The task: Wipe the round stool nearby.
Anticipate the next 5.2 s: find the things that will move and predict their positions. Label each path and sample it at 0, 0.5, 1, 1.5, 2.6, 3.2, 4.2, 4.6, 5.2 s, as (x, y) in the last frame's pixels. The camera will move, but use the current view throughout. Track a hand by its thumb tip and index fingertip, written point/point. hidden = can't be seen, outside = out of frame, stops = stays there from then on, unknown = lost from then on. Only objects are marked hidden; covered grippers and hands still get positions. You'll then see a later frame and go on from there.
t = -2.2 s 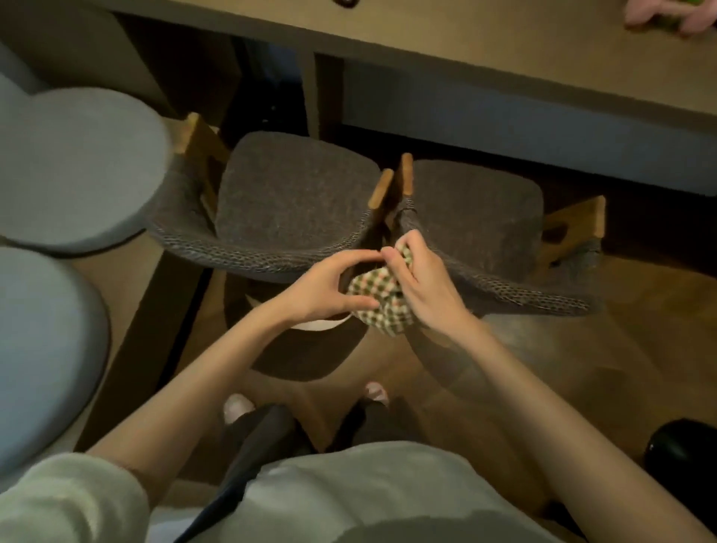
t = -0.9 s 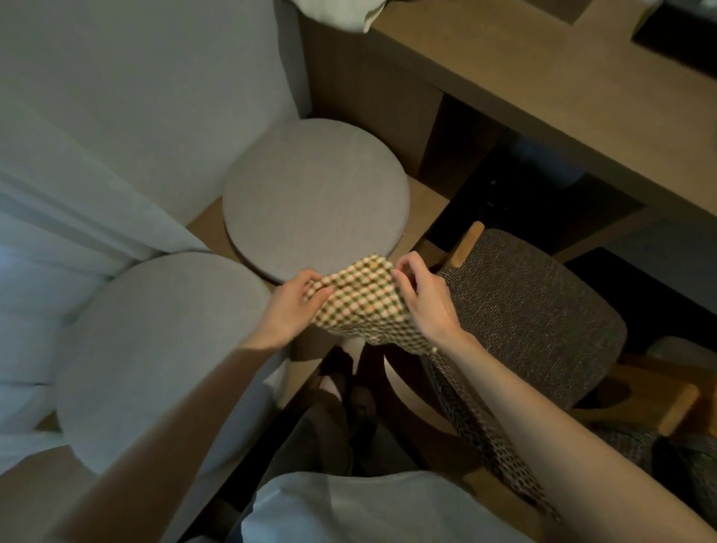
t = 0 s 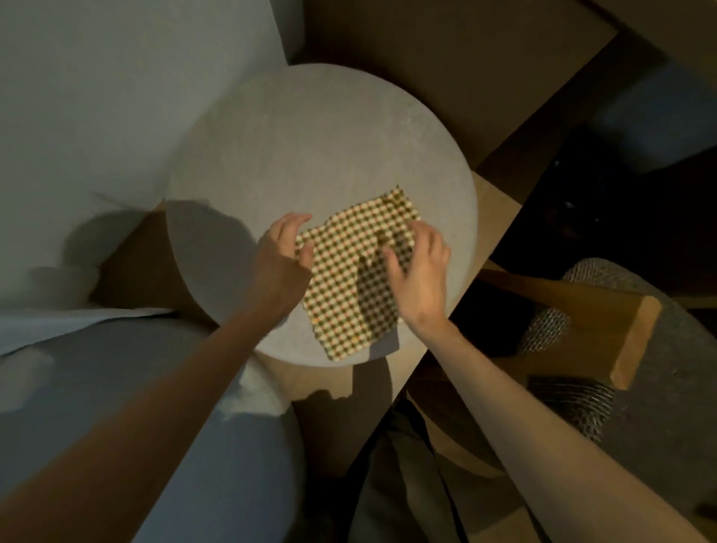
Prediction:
yellow-green checkered rag: (356, 272) (352, 287) (385, 196) (392, 141) (355, 105) (233, 195) (305, 327) (364, 349) (453, 290)
left hand: (312, 239)/(309, 219) (287, 242)/(273, 211) (306, 192)/(305, 161) (309, 166)/(298, 140) (275, 181)/(257, 155) (210, 259)/(186, 236) (230, 331)/(220, 302) (279, 337)/(268, 303) (329, 315)/(333, 282)
right hand: (387, 246)/(406, 221) (351, 273)/(345, 252) (373, 204)/(400, 173) (400, 128)/(409, 111) (357, 81)/(360, 70) (207, 209)/(198, 204) (289, 349)/(275, 346) (351, 354)/(341, 346) (467, 278)/(472, 268)

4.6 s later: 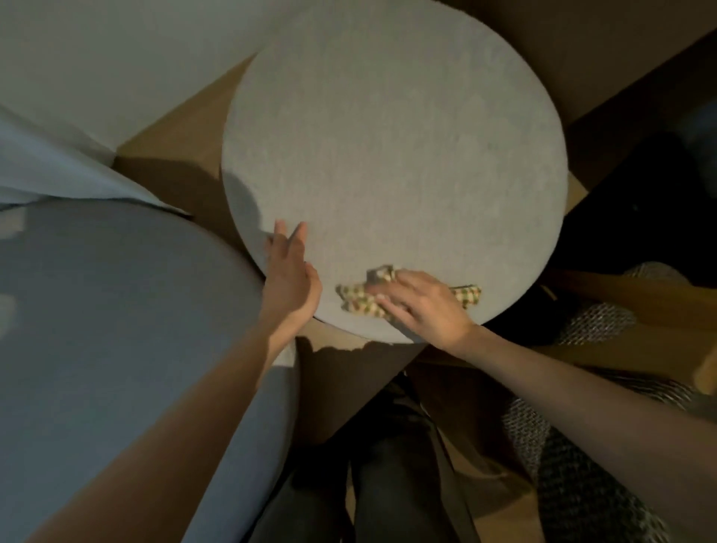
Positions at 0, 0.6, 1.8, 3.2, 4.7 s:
yellow-green checkered rag: (394, 294) (503, 257) (479, 188) (432, 93) (343, 191)
left hand: (303, 260)/(298, 220) (362, 251)/(375, 216) (386, 182)/(394, 141) (294, 157)/(292, 118) (284, 186)/(263, 142)
right hand: (379, 297)/(370, 286) (523, 245)/(530, 237) (469, 178)/(472, 167) (441, 58)/(450, 38) (333, 220)/(318, 190)

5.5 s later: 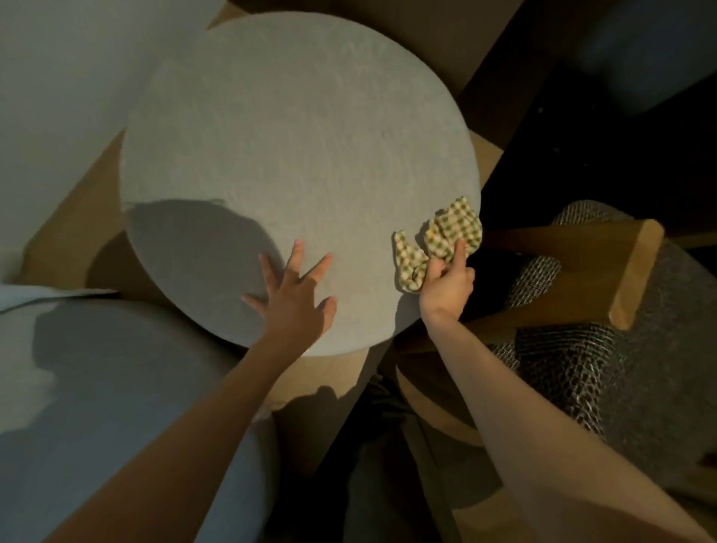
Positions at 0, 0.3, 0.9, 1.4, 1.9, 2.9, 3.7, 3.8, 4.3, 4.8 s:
yellow-green checkered rag: (439, 243) (392, 254) (478, 142) (456, 137) (459, 137) (449, 251) (317, 370) (317, 374) (304, 448) outside
left hand: (331, 296)/(327, 258) (283, 276)/(275, 237) (393, 175)/(399, 137) (399, 153)/(402, 126) (397, 151)/(403, 124) (318, 283)/(329, 253) (220, 445)/(214, 405) (221, 458)/(215, 418) outside outside
right hand: (439, 256)/(463, 238) (390, 266)/(418, 244) (489, 136)/(508, 106) (459, 133)/(451, 108) (465, 154)/(458, 132) (415, 279)/(424, 255) (288, 405)/(286, 376) (292, 414)/(287, 383) (296, 501)/(288, 463) outside

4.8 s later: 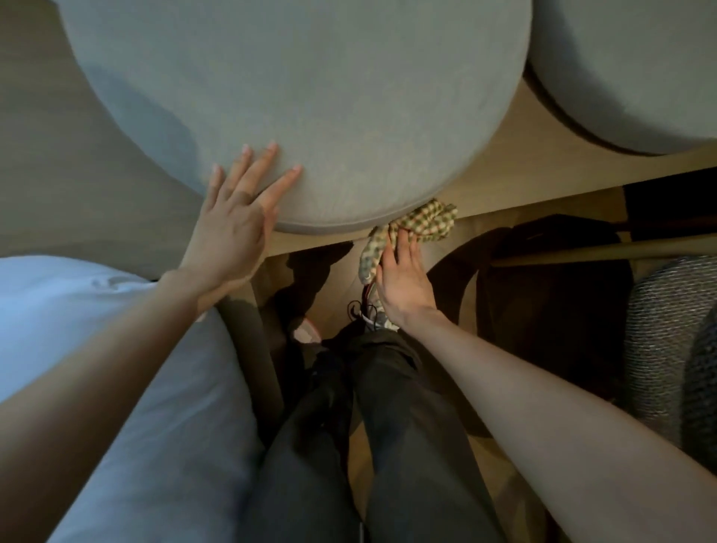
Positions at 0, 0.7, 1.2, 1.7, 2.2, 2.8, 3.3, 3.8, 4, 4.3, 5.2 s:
yellow-green checkered rag: (406, 232) (263, 151) (266, 130) outside (162, 42) (388, 135) outside outside outside outside outside
left hand: (272, 206)/(291, 165) (105, 211)/(97, 146) (140, 133)/(109, 110) (115, 107)/(91, 91) (123, 118)/(97, 90) (261, 142)/(230, 92) (344, 20)/outside outside outside outside (95, 31)/outside
right hand: (379, 263)/(389, 230) (266, 196)/(266, 133) (258, 157)/(243, 116) outside (180, 89)/(159, 80) (383, 197)/(362, 159) (483, 3)/outside outside outside outside outside

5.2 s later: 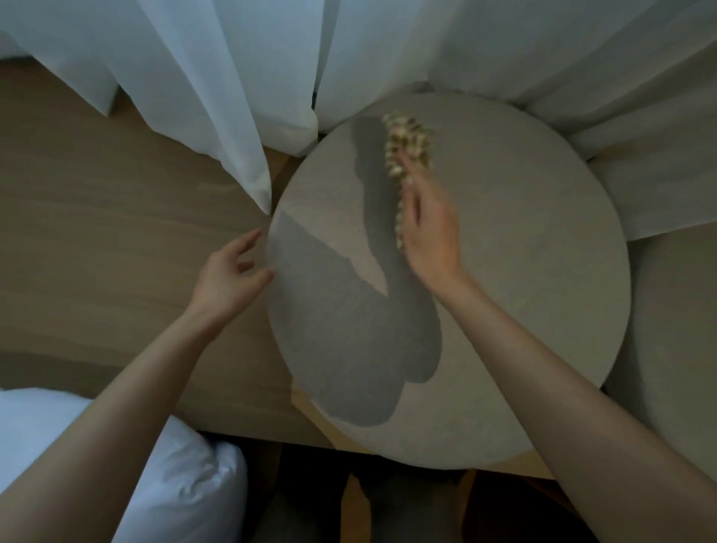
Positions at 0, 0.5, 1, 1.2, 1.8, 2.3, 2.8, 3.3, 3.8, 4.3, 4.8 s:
yellow-green checkered rag: (408, 162) (379, 190) (548, 150) (560, 176) (372, 236) (512, 223) (456, 255) (412, 312) (540, 332) (360, 387) (568, 392)
left hand: (272, 266)/(255, 225) (290, 272)/(281, 223) (350, 242)/(354, 198) (373, 227)/(369, 188) (284, 263)/(282, 221) (362, 296)/(345, 241) (332, 321)/(328, 272) (313, 356)/(305, 301) (337, 391)/(280, 333) (331, 443)/(297, 375) (363, 451)/(327, 386)
right hand: (407, 185)/(401, 158) (367, 218)/(357, 195) (539, 177)/(540, 149) (558, 186)/(566, 163) (358, 263)/(347, 241) (537, 242)/(526, 214) (453, 319)/(442, 277) (429, 353)/(432, 306) (505, 371)/(508, 333) (402, 440)/(382, 401) (525, 427)/(532, 386)

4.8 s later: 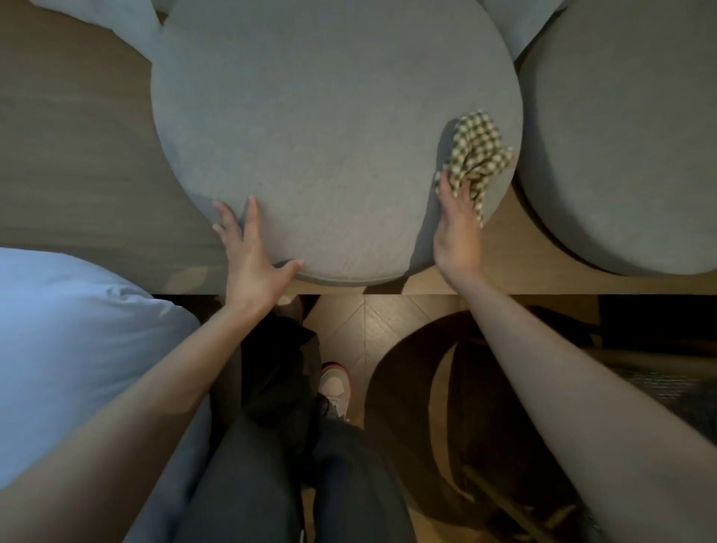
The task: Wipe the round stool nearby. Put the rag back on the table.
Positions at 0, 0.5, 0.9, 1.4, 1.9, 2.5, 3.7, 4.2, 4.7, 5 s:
yellow-green checkered rag: (475, 160) (346, 172) (488, 188) (332, 249) (472, 278) hidden hidden hidden hidden outside
left hand: (300, 260)/(249, 195) (271, 277)/(239, 210) (295, 284)/(269, 218) (264, 301)/(264, 231) (402, 276)/(406, 142) unknown
right hand: (447, 211)/(446, 170) (369, 226)/(350, 177) (451, 239)/(460, 195) (308, 290)/(306, 246) (513, 266)/(506, 243) unknown

